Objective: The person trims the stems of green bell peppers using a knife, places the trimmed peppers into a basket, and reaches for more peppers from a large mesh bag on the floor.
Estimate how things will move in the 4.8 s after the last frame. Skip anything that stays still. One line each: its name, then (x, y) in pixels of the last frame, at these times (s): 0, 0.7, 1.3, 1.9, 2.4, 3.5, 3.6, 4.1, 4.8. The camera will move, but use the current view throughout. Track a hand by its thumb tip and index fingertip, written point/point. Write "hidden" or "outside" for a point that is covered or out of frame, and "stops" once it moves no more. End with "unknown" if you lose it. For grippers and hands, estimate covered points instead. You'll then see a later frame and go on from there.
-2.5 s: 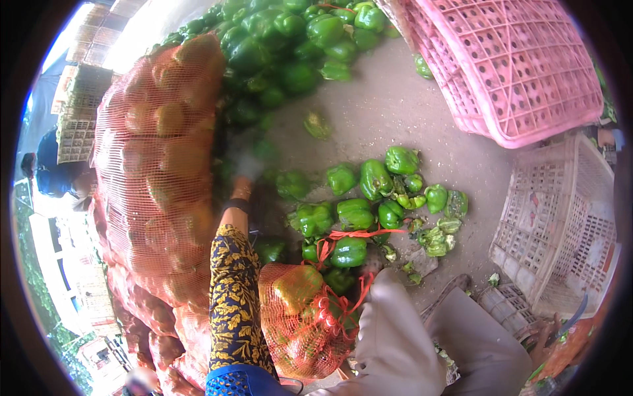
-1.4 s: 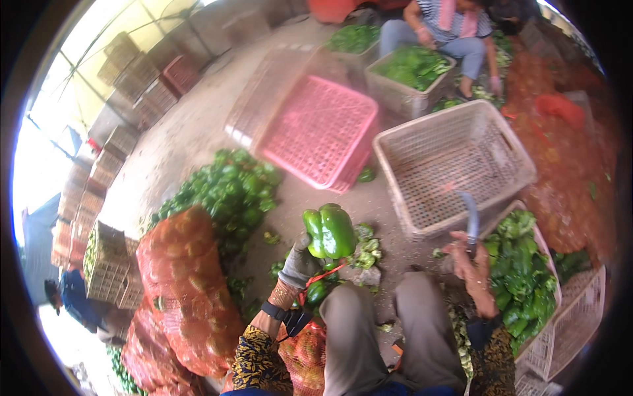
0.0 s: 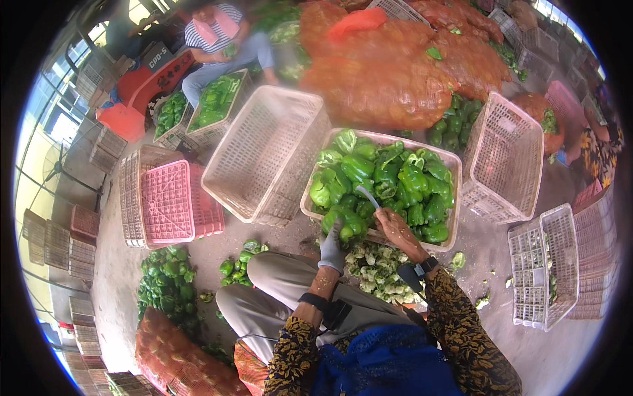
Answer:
curved knife: (369, 197) (356, 216) (363, 213) (371, 208) (392, 202) (437, 185) (439, 179) (342, 222) (352, 221)
large green bell pepper: (344, 224) (342, 223) (345, 220) (351, 223) (367, 231) (348, 222) (352, 221) (351, 239) (353, 239)
left hand: (337, 221)/(336, 218) (346, 220)/(329, 221) (340, 216)/(330, 217) (340, 219)/(343, 213) (348, 227)/(354, 218) (327, 216)/(349, 207) (328, 215)/(351, 206) (336, 221)/(357, 216) (346, 224)/(357, 220)
right hand: (377, 213)/(377, 219) (361, 224)/(367, 224) (371, 254)/(375, 250) (366, 236)/(376, 219) (389, 229)/(388, 219) (433, 196)/(438, 185) (424, 197)/(426, 185) (359, 249)/(357, 228) (357, 250)/(362, 230)

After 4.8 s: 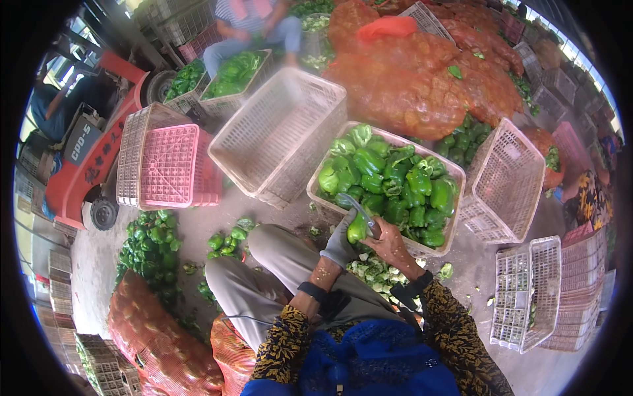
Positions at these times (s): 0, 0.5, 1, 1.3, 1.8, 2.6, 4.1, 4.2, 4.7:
curved knife: (360, 210) (413, 226) (440, 221) (427, 218) (442, 224) hidden (381, 210) (389, 211) (371, 213)
large green bell pepper: (359, 227) (354, 226) (427, 220) stops
green bell pepper: hidden hidden hidden hidden hidden (210, 285) (358, 225) (368, 227) (363, 222)
left hand: (352, 212)/(363, 211) (342, 209)/(354, 210) (414, 226)/(405, 213) (380, 212)/(379, 206) (181, 286)/(180, 282) (213, 284)/(199, 285) (360, 228)/(352, 215) (369, 228)/(363, 218) (364, 219)/(353, 215)
right hand: (360, 239)/(368, 221) (403, 249)/(409, 242) (428, 238)/(441, 222) (416, 239)/(431, 218) (431, 234)/(442, 220) (396, 227)/(408, 216) (370, 228)/(372, 230) (381, 229)/(382, 232) (382, 224)/(386, 228)

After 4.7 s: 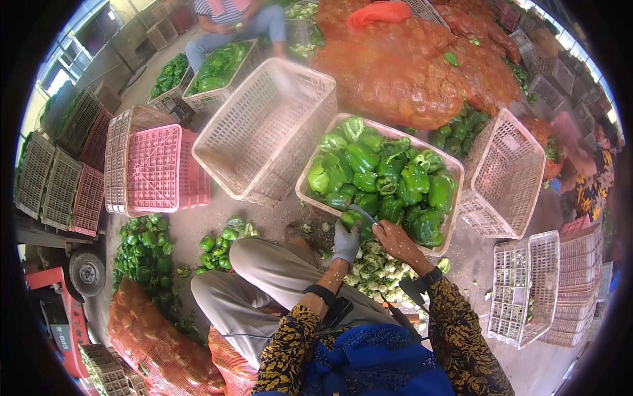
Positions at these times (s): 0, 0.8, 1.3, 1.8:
left hand: (358, 220)/(346, 215) (353, 216)/(343, 214) (345, 215)/(345, 212) (340, 208)/(340, 209)
right hand: (377, 227)/(381, 231) (370, 243)/(374, 239) (366, 249)/(368, 236) (363, 242)/(360, 246)

